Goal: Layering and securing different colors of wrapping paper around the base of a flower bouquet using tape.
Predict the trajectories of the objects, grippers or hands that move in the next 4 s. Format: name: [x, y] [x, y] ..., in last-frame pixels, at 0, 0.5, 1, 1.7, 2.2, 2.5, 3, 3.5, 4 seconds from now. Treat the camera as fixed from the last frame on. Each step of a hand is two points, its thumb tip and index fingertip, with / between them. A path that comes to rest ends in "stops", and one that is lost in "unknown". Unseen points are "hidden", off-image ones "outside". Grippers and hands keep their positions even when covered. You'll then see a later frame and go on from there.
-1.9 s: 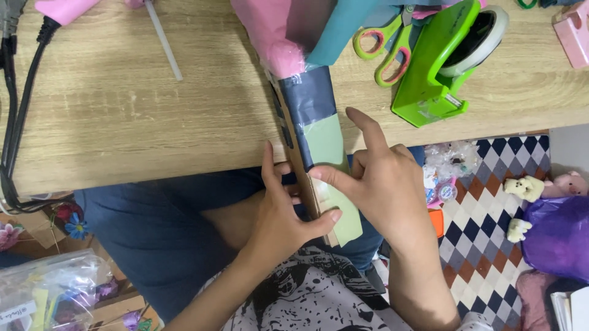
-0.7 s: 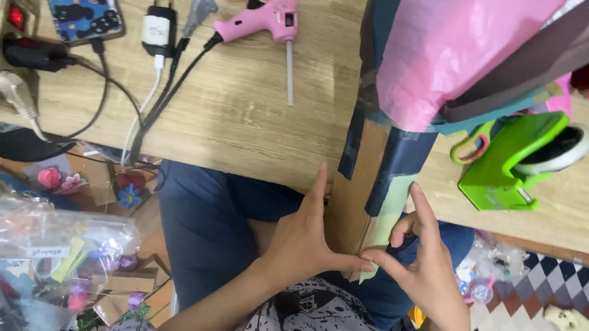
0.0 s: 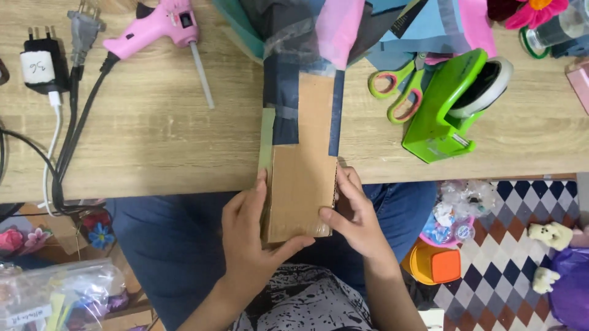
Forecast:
paper-wrapped bouquet with cardboard base: [306, 87] [311, 84] [319, 74] [273, 115] [290, 110] [324, 104] [244, 89] [236, 93] [200, 162]
left hand: [315, 242]/[262, 181] [309, 232]/[274, 199] [282, 270]/[237, 210] [254, 199]/[247, 161] [270, 193]/[249, 146] [282, 212]/[273, 151] [249, 184]/[207, 123] [232, 192]/[199, 139] [180, 151]/[141, 100]
right hand: [321, 215]/[325, 163] [319, 207]/[323, 167] [332, 216]/[339, 173] [324, 204]/[313, 186] [312, 210]/[328, 136] [299, 204]/[360, 141] [342, 186]/[367, 150] [329, 22]/[341, 2] [309, 9]/outside

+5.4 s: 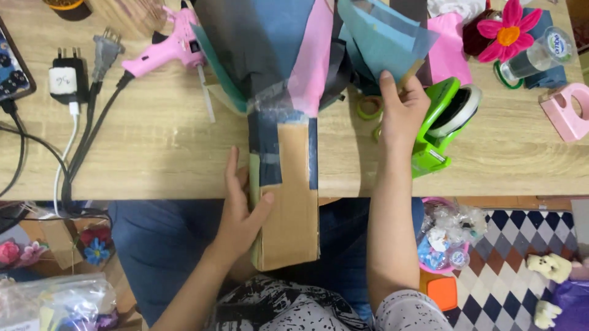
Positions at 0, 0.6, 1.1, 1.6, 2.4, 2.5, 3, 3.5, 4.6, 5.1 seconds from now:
paper-wrapped bouquet with cardboard base: [282, 120] [257, 120] [262, 114] [262, 114] [262, 114] [262, 114] [262, 114] [262, 114] [248, 112] [253, 118]
large teal sheet with gold border: [385, 48] [368, 142] [350, 154] [357, 182] [395, 212] [393, 214] [406, 228] [275, 207] [259, 165] [260, 166]
black sheet with gold lettering: [366, 81] [350, 185] [313, 204] [295, 190] [308, 28] [309, 15] [341, 39] [341, 39] [341, 39] hidden
light blue paper sheets: [405, 39] [383, 43] stops
left hand: [271, 196]/[232, 149] [258, 190]/[206, 146] [329, 245]/[299, 169] [283, 189]/[292, 168] [370, 34]/outside [375, 45]/[356, 2] [398, 214]/[387, 140] [245, 193]/[209, 147] [233, 145]/[225, 116] [235, 143]/[231, 120]
right hand: [385, 75]/[387, 73] [379, 166]/[397, 144] [337, 162]/[349, 154] [359, 170]/[373, 154] [415, 209]/[418, 199] [413, 212]/[415, 200] [420, 218]/[419, 205] [325, 171]/[316, 177] [310, 132]/[307, 149] [303, 136]/[302, 146]

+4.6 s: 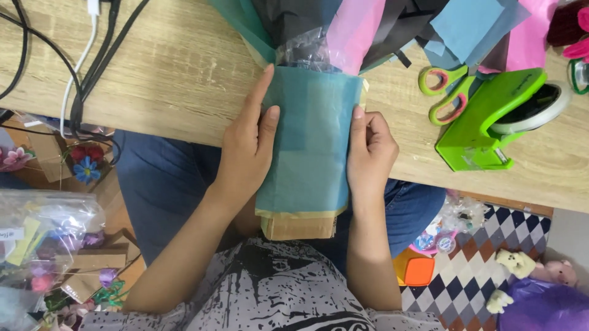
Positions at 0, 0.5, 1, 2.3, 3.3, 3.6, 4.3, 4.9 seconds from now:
paper-wrapped bouquet with cardboard base: [315, 74] [316, 82] [318, 76] [337, 74] stops
large teal sheet with gold border: [308, 143] [308, 142] [307, 141] outside stops
translucent dark gray sheet: [497, 55] [497, 55] [497, 55] [497, 55] [477, 24] [555, 2] [300, 124] [322, 162]
left hand: [275, 110]/[271, 70] [276, 108]/[277, 77] [276, 106]/[289, 79] [212, 87]/[220, 74] [217, 88]/[225, 80] [216, 93]/[222, 82] [220, 174]/[225, 165] [277, 164]/[249, 84]
right hand: [362, 110]/[351, 129] [354, 114]/[347, 124] [355, 113]/[348, 104] [485, 57]/[533, 30] [487, 53]/[488, 45] [560, 45]/[584, 28] [383, 144]/[390, 137] [417, 173]/[395, 137]

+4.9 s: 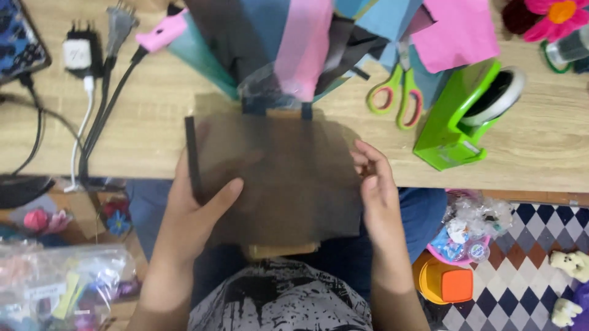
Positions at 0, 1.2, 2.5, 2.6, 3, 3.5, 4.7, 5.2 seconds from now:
paper-wrapped bouquet with cardboard base: [276, 103] [276, 103] [273, 110] [269, 112] [270, 135] [253, 141] [267, 98] [267, 98]
translucent dark gray sheet: [274, 179] [275, 182] [257, 194] [255, 199] [248, 230] [233, 233] [236, 179] [187, 166]
left hand: [238, 187]/[207, 124] [234, 173]/[237, 168] [232, 178]/[248, 158] [235, 180]/[249, 158] [244, 200]/[261, 178] [234, 203]/[266, 175] [201, 188]/[159, 132] [168, 191]/[148, 158]
right hand: [371, 176]/[357, 145] [349, 156]/[348, 161] [320, 172]/[319, 153] [317, 174]/[316, 152] [251, 233]/[318, 154] [230, 242]/[299, 154] [338, 183]/[335, 178] [339, 88]/[341, 73]

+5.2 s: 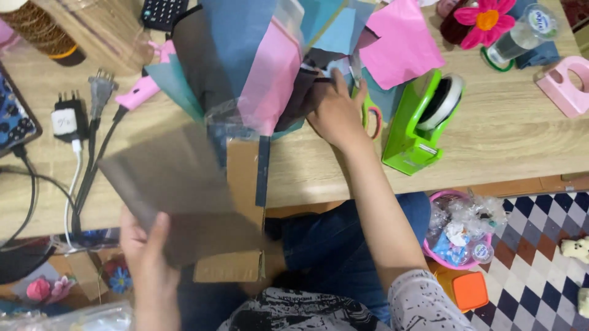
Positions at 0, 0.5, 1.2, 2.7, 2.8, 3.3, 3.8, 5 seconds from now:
translucent dark gray sheet: [179, 193] [142, 154] [146, 153] [360, 86] [372, 81] [350, 44] [386, 56] [386, 56]
small teal sheet with one gold edge: [385, 97] [385, 97] [369, 72] [496, 172] [528, 189] [549, 200] [397, 186] [191, 242]
bright pink paper sheet: [400, 44] [400, 44] [400, 44] [293, 80] [293, 65] [277, 31] hidden [321, 79]
green and pink scissors: [368, 109] [356, 102] [355, 111] stops
left hand: [166, 219]/[147, 193] [134, 183]/[119, 159] [127, 179]/[126, 168] [323, 61]/outside [345, 81]/[352, 29] [337, 93]/[358, 34] unknown
right hand: [309, 108]/[309, 95] [359, 100]/[376, 99] [387, 74]/[390, 69] [504, 202]/[525, 190] [508, 222]/[541, 213] [526, 234]/[546, 225] [373, 220]/[386, 188] [267, 193]/[257, 163]

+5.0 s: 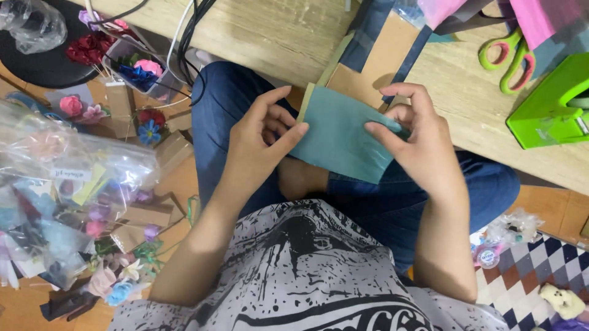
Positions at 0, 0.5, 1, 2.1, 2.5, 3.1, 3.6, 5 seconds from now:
paper-wrapped bouquet with cardboard base: [400, 23] [400, 23] [400, 23] [408, 27] [416, 24] [414, 32] [428, 23] [424, 31]
small teal sheet with one gold edge: [342, 135] [337, 134] [332, 137] [332, 142] [327, 136] [313, 122] [314, 109] [321, 117]
left hand: [303, 131]/[287, 89] [292, 122]/[287, 98] [288, 122]/[294, 112] [296, 125]/[304, 110] [334, 157]/[303, 92] [326, 151]/[298, 77] [332, 140]/[293, 68] [340, 160]/[307, 71]
right hand: [372, 129]/[385, 91] [375, 144]/[366, 149] [371, 149]/[356, 145] [369, 150]/[356, 135] [357, 151]/[344, 141] [336, 145]/[329, 153] [345, 125]/[334, 140] [351, 132]/[332, 127]

